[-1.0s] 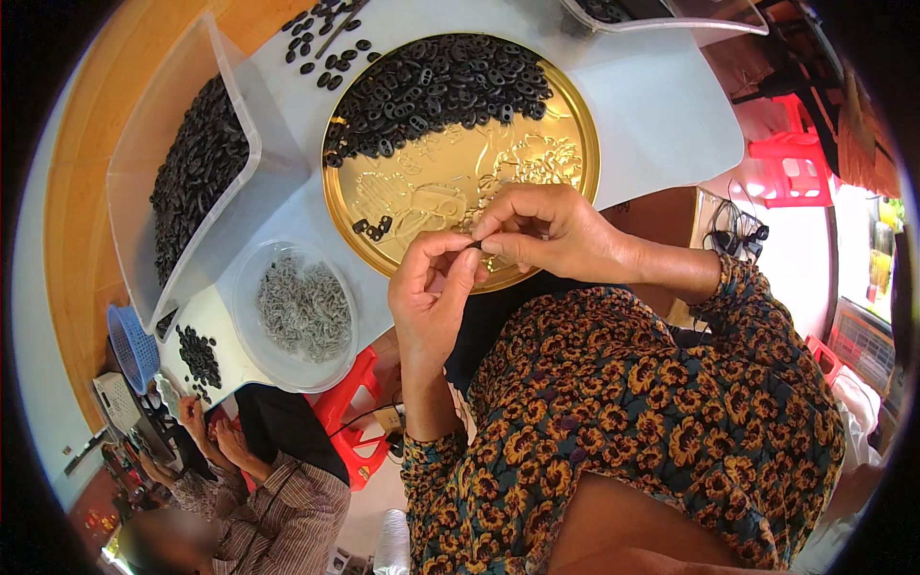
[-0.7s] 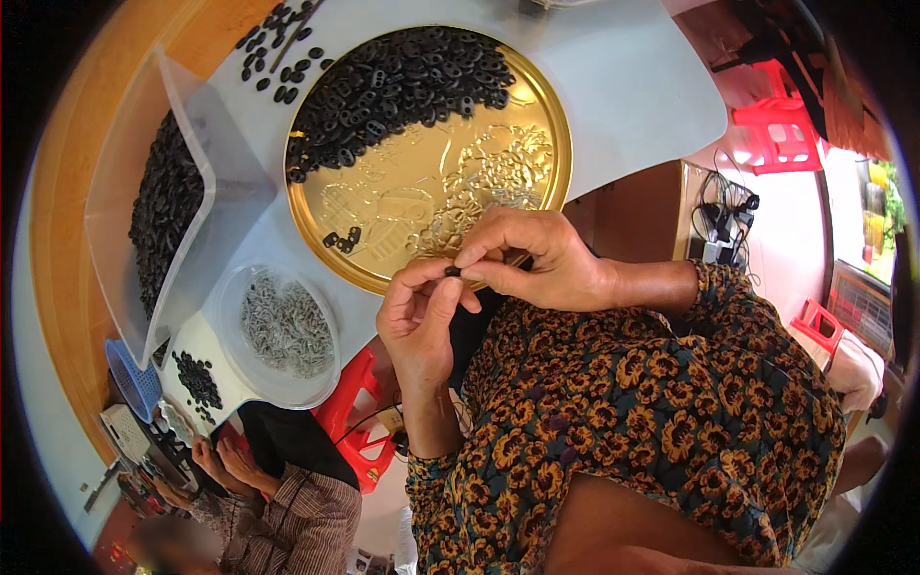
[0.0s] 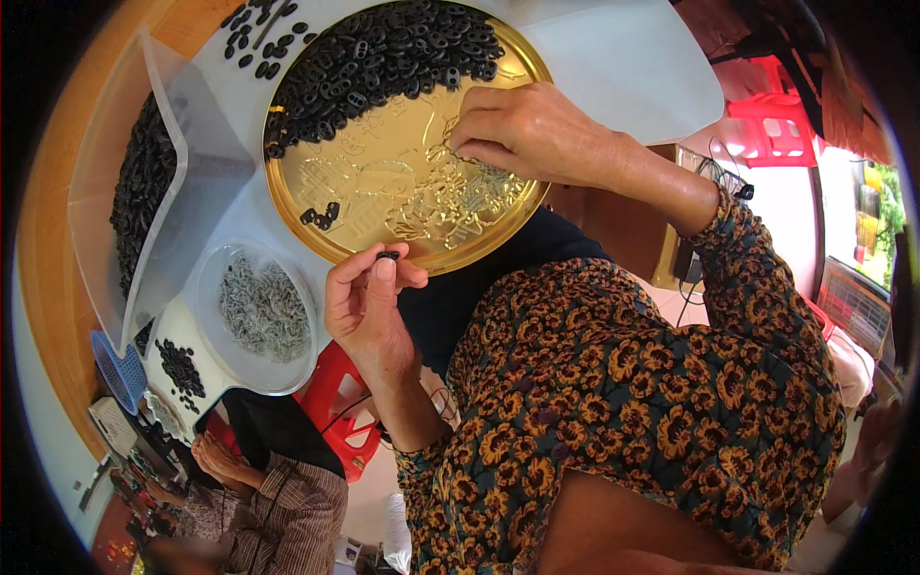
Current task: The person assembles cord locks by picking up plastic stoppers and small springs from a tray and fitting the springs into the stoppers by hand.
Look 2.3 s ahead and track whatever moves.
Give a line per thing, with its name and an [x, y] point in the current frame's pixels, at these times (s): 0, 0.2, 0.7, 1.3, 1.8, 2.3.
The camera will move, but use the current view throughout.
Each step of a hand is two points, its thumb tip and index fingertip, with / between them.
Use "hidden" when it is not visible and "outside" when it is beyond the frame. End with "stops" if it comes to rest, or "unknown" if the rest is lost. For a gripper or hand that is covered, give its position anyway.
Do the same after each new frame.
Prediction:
black plastic cord stopper: [388, 256] [390, 250] [395, 242] [395, 244] [401, 238] [406, 234]
left hand: [384, 265]/[374, 248] [384, 260]/[375, 240] [390, 251]/[381, 234] [389, 252]/[380, 238] [396, 248]/[391, 234] [401, 243]/[398, 227]

